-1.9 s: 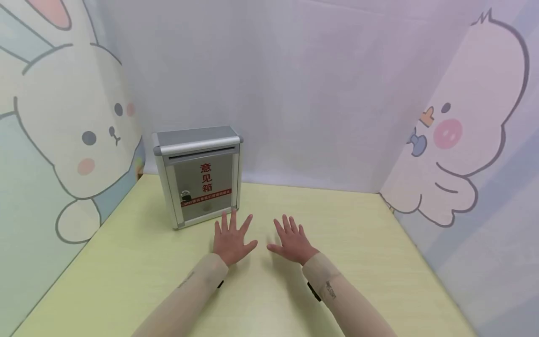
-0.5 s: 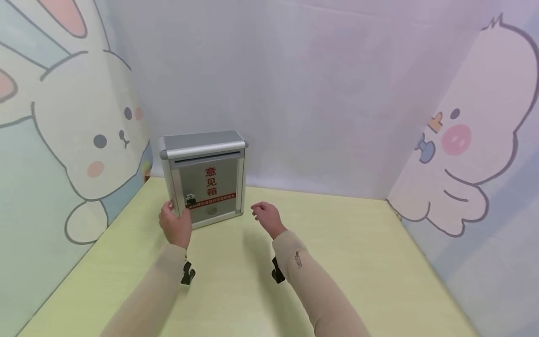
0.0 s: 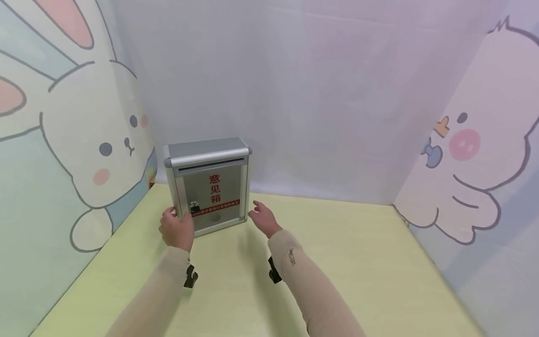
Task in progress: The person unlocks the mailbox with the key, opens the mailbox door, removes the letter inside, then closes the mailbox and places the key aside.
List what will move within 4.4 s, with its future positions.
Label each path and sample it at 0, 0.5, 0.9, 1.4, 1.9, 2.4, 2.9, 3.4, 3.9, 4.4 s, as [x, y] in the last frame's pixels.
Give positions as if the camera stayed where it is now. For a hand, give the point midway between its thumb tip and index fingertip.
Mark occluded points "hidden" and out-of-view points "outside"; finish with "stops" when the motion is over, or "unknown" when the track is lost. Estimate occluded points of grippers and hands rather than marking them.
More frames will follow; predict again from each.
silver metal mailbox with hinged door: [211, 188] [211, 188] [212, 189] [212, 189] [212, 190] [217, 190] [227, 191] [238, 193] [252, 197] [263, 201]
small black-headed keys: [195, 208] [195, 208] [195, 207] [194, 208] [194, 209] [198, 209] [207, 210] [216, 212] [230, 215] [239, 219]
left hand: [176, 212] [174, 211] [174, 211] [173, 210] [173, 212] [178, 214] [184, 214] [195, 214] [211, 216] [219, 220]
right hand: [250, 208] [246, 200] [244, 195] [244, 192] [243, 197] [249, 199] [258, 201] [269, 204] [286, 210] [297, 218]

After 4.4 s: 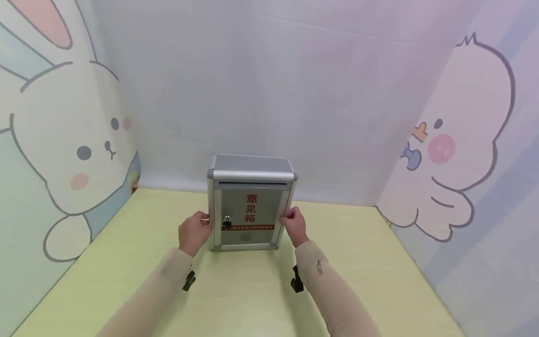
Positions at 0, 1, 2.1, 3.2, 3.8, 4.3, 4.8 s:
silver metal mailbox with hinged door: [251, 204] [267, 213] stops
small black-headed keys: [227, 223] [241, 233] [241, 235] [240, 235] [240, 237] [240, 238] [240, 242]
left hand: [206, 225] [220, 236] stops
right hand: [285, 221] [302, 234] [252, 243] [240, 246] [239, 248] [239, 251] [239, 253]

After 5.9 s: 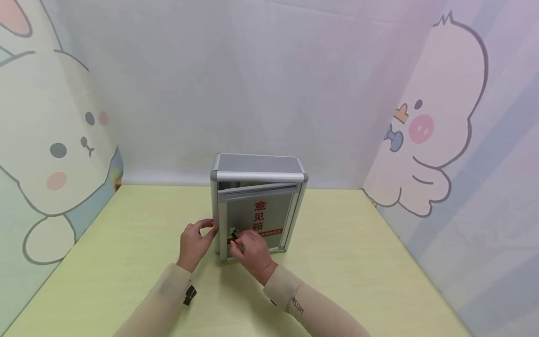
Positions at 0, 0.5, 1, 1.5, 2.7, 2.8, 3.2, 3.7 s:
small black-headed keys: [233, 237] [234, 239] [235, 243] [237, 247] [244, 256] [244, 256] [249, 261] [250, 261]
left hand: [213, 228] [212, 228] [212, 228] [211, 229] [210, 229] [210, 230] [210, 232] [223, 234]
right hand: [233, 246] [234, 249] [235, 251] [239, 256] [246, 265] [247, 265] [251, 268] [252, 268]

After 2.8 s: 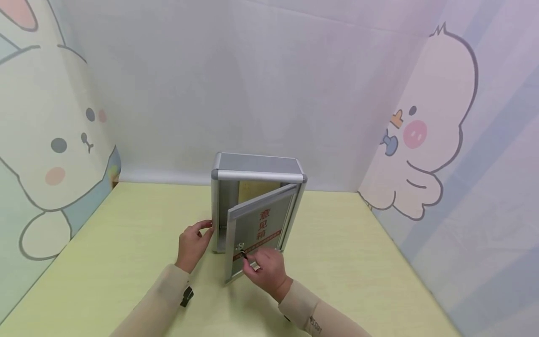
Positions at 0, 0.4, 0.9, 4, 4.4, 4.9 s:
stack of envelopes with yellow top: [253, 192] [253, 192] [253, 192] [242, 204] [230, 216] [221, 223]
left hand: [209, 228] [209, 231] [222, 232] [240, 215] [227, 214] [215, 214]

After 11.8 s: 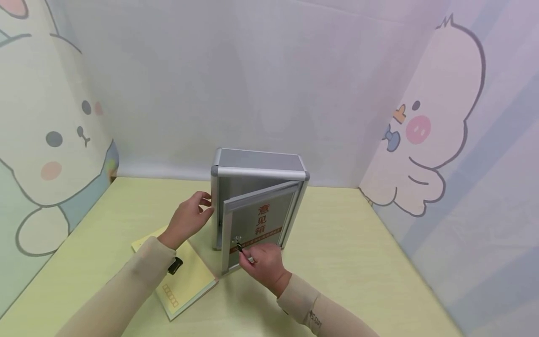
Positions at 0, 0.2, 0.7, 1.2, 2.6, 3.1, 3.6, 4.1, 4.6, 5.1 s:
small black-headed keys: [240, 247] [240, 247] [239, 246] [238, 244] [233, 238] [232, 234] [231, 233] [232, 229] [231, 227] [231, 225]
right hand: [241, 259] [242, 260] [240, 257] [239, 256] [236, 249] [234, 248] [232, 245] [233, 241] [231, 238] [231, 236]

